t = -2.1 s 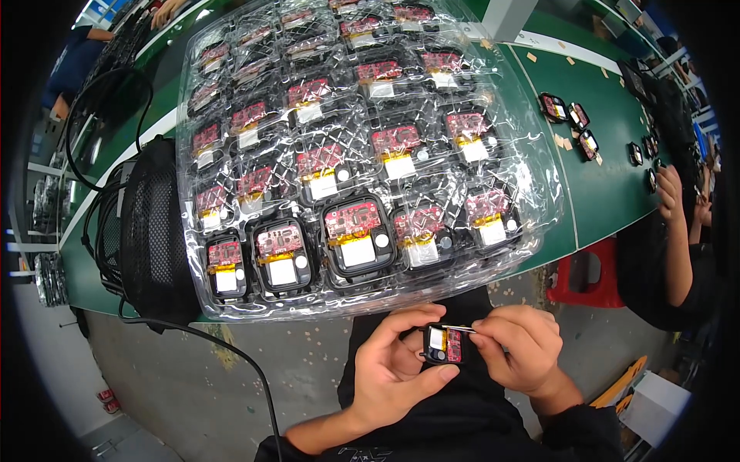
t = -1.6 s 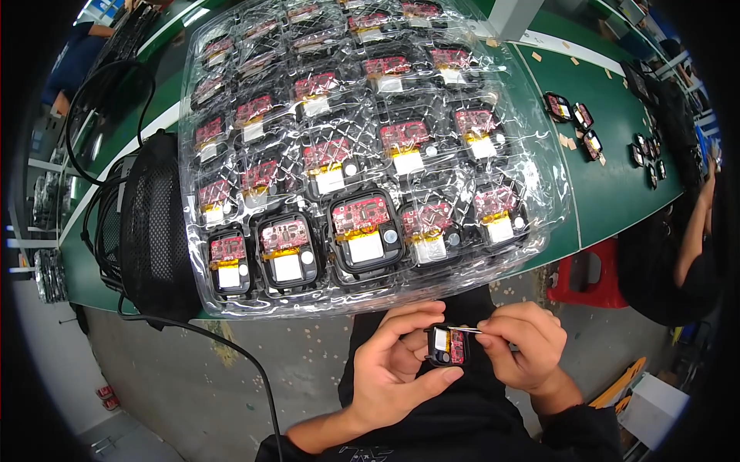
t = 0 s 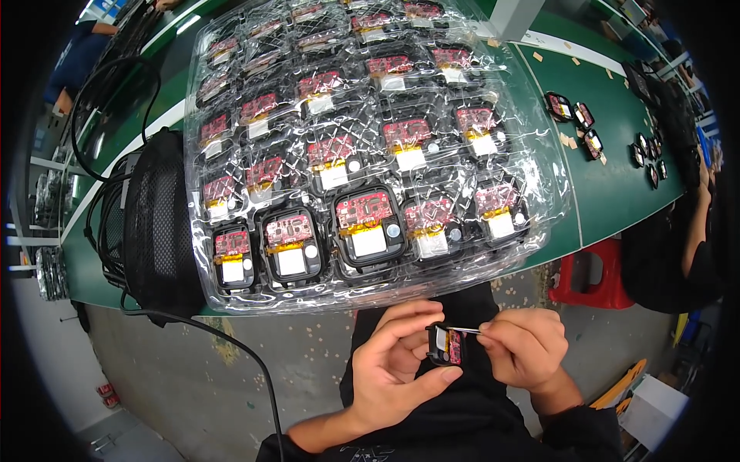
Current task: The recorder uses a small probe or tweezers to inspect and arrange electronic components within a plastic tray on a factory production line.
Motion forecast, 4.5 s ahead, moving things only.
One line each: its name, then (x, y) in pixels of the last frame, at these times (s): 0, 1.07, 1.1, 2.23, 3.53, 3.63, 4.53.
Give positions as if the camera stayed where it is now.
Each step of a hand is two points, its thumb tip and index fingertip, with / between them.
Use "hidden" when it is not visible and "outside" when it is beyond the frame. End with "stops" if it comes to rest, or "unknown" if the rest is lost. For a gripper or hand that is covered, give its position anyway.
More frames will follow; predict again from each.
metal tweezers: (471, 330) (465, 333) (465, 333) (460, 269) (506, 389) (502, 385) (466, 328)
black watch case with red circuit board: (445, 345) (445, 345) (445, 345) (442, 201) (453, 208) stops
black watch case with red circuit board: (592, 144) (592, 144) (592, 144) (592, 144) (466, 358) (461, 355) (450, 345)
left hand: (454, 371)/(440, 313) (455, 370)/(437, 314) (455, 371)/(436, 314) (461, 372)/(455, 373) (472, 389)/(472, 313) (457, 389)/(462, 314) (449, 385)/(439, 311)
right hand: (477, 334)/(486, 326) (470, 337)/(479, 328) (470, 337)/(479, 328) (487, 259)/(466, 218) (470, 387)/(499, 354) (460, 389)/(491, 348) (470, 334)/(477, 318)

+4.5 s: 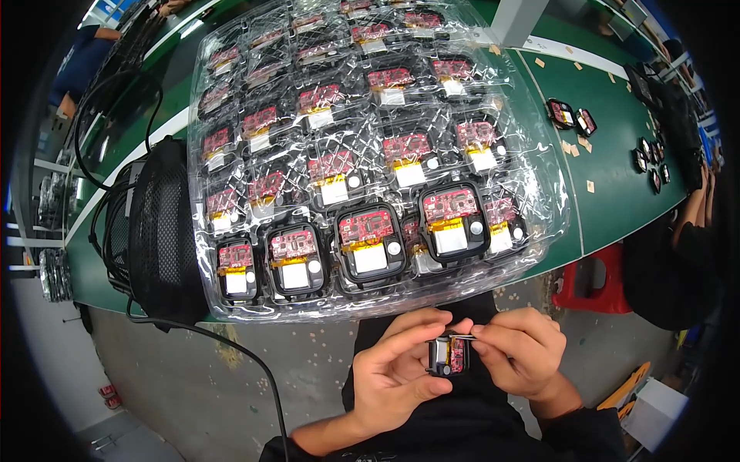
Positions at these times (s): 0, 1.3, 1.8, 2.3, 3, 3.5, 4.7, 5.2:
metal tweezers: (466, 337) (465, 336) (494, 411) (538, 280) (532, 283) (566, 161) (581, 291) (498, 337)
black watch case with red circuit board: (449, 355) (450, 354) (474, 382) (509, 204) (506, 204) (521, 208) stops
black watch case with red circuit board: (561, 113) (561, 113) (561, 113) (561, 113) (561, 113) (569, 132) (532, 329) (445, 367)
left hand: (447, 394)/(438, 322) (448, 390)/(436, 320) (477, 394)/(466, 376) (470, 389)/(446, 370) (472, 402)/(442, 367) (466, 392)/(447, 360) (484, 381)/(473, 340) (469, 400)/(445, 341)
right hand: (470, 343)/(476, 328) (473, 341)/(477, 330) (457, 406)/(478, 374) (542, 259)/(536, 229) (506, 273)/(525, 220) (552, 162)/(569, 145) (550, 306)/(538, 300) (484, 350)/(478, 325)

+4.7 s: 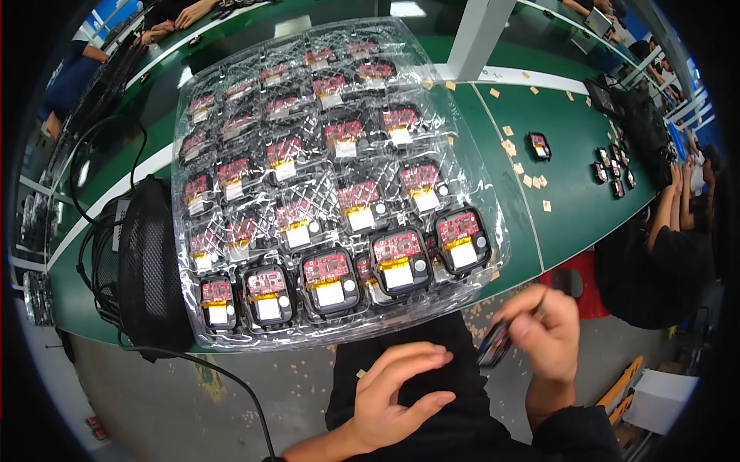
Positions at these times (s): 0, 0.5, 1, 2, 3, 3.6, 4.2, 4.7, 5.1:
metal tweezers: (539, 305) (463, 354) (435, 356) (433, 359) hidden (460, 190) (565, 153) (546, 165) (557, 177)
black watch case with red circuit board: (495, 343) (413, 383) (410, 378) (413, 376) (446, 387) (433, 161) stops
black watch case with red circuit board: (539, 146) (539, 146) (539, 146) (539, 146) (539, 146) (539, 146) (539, 146) (531, 145) (538, 169)
left hand: (455, 394)/(439, 358) (442, 411)/(411, 359) (432, 409)/(402, 351) (432, 403)/(408, 347) (454, 398)/(450, 388) (443, 395)/(428, 386) (441, 384)/(426, 369) (456, 381)/(447, 365) (456, 379)/(448, 362)
right hand: (508, 321)/(498, 317) (451, 366)/(444, 344) (444, 359)/(443, 342) (438, 363)/(439, 353) (442, 406)/(455, 383) (478, 187)/(451, 179) (557, 155)/(551, 123) (535, 166)/(543, 148) (540, 181)/(551, 174)

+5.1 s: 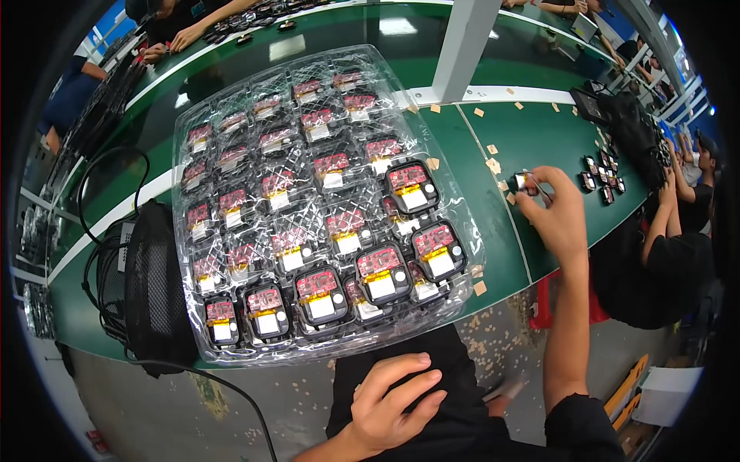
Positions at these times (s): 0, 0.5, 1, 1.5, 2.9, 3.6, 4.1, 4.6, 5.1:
metal tweezers: (540, 189) (490, 376) (437, 360) (421, 362) (449, 389) (361, 233) (498, 175) (510, 298) (500, 400)
black watch case with red circuit board: (521, 182) (430, 378) (403, 381) (406, 381) (408, 404) (350, 210) stops
black watch case with red circuit board: (587, 181) (587, 181) (587, 181) (587, 181) (587, 181) (587, 181) (587, 181) (583, 193) (457, 375)
left hand: (445, 389)/(436, 372) (438, 385)/(420, 361) (418, 408)/(382, 360) (420, 406)/(389, 357) (416, 400)/(392, 380) (428, 403)/(396, 394) (405, 408)/(371, 389) (421, 400)/(397, 379) (432, 415)/(423, 356)
right hand: (524, 195)/(534, 187) (438, 403)/(454, 376) (435, 372)/(429, 349) (437, 361)/(426, 350) (430, 390)/(429, 365) (392, 230)/(379, 223) (483, 183)/(462, 149) (574, 190)/(585, 192) (453, 425)/(477, 373)

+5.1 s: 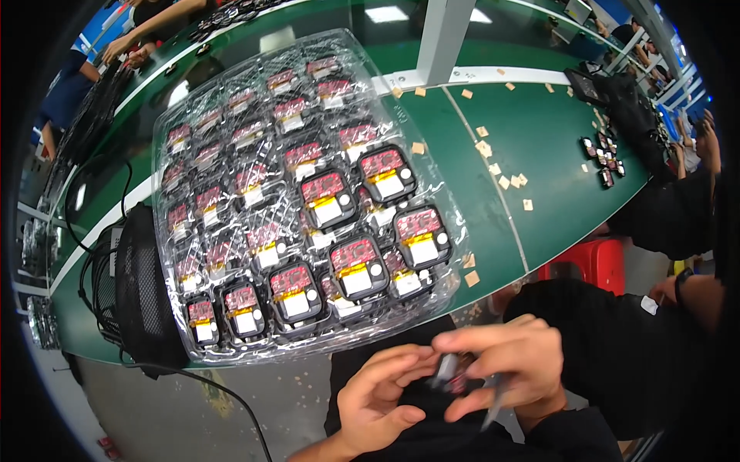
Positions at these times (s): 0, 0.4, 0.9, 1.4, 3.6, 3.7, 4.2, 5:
metal tweezers: (496, 400) (456, 397) (415, 363) (413, 363) (415, 361) (416, 360) (411, 362) (435, 451)
black watch case with red circuit board: (451, 372) (407, 387) (397, 384) (397, 384) (395, 380) (392, 380) (388, 382) (366, 413)
left hand: (425, 414)/(414, 352) (398, 420)/(388, 345) (406, 414)/(375, 359) (410, 411)/(380, 359) (407, 401)/(381, 350) (405, 403)/(380, 350) (405, 404)/(377, 355) (391, 411)/(362, 418)
right hand: (446, 424)/(471, 371) (428, 435)/(433, 365) (431, 360)/(423, 347) (421, 368)/(416, 352) (425, 360)/(421, 347) (426, 359)/(423, 345) (421, 366)/(418, 351) (382, 434)/(394, 409)

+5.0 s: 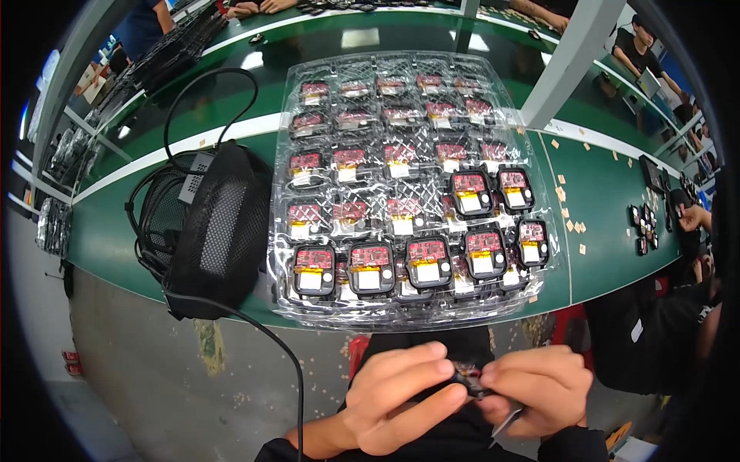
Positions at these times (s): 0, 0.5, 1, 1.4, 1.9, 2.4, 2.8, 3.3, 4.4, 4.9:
metal tweezers: (506, 423) (572, 325) (601, 248) (580, 283) (548, 326) (514, 362) (493, 362) (464, 362) (455, 360) (457, 360)
black watch case with red circuit board: (468, 378) (422, 199) stops
black watch case with red circuit board: (642, 245) (642, 245) (642, 245) (642, 252) (589, 266) (484, 375) (446, 383) (447, 374) (437, 370) (439, 369)
left hand: (461, 391)/(459, 384) (420, 334)/(407, 306) (398, 365)/(392, 361) (447, 392)/(448, 387) (468, 382)/(474, 379) (474, 381)/(491, 373) (467, 399)/(448, 354) (459, 399)/(444, 342) (443, 391)/(438, 337) (446, 393)/(433, 337)
right hand: (458, 407)/(482, 380) (463, 241)/(455, 228) (589, 230)/(585, 194) (638, 256)/(645, 249) (581, 280)/(595, 275) (494, 389)/(479, 352) (470, 381)/(480, 342) (472, 364)/(477, 357) (473, 364)/(474, 356) (464, 364)/(472, 356)

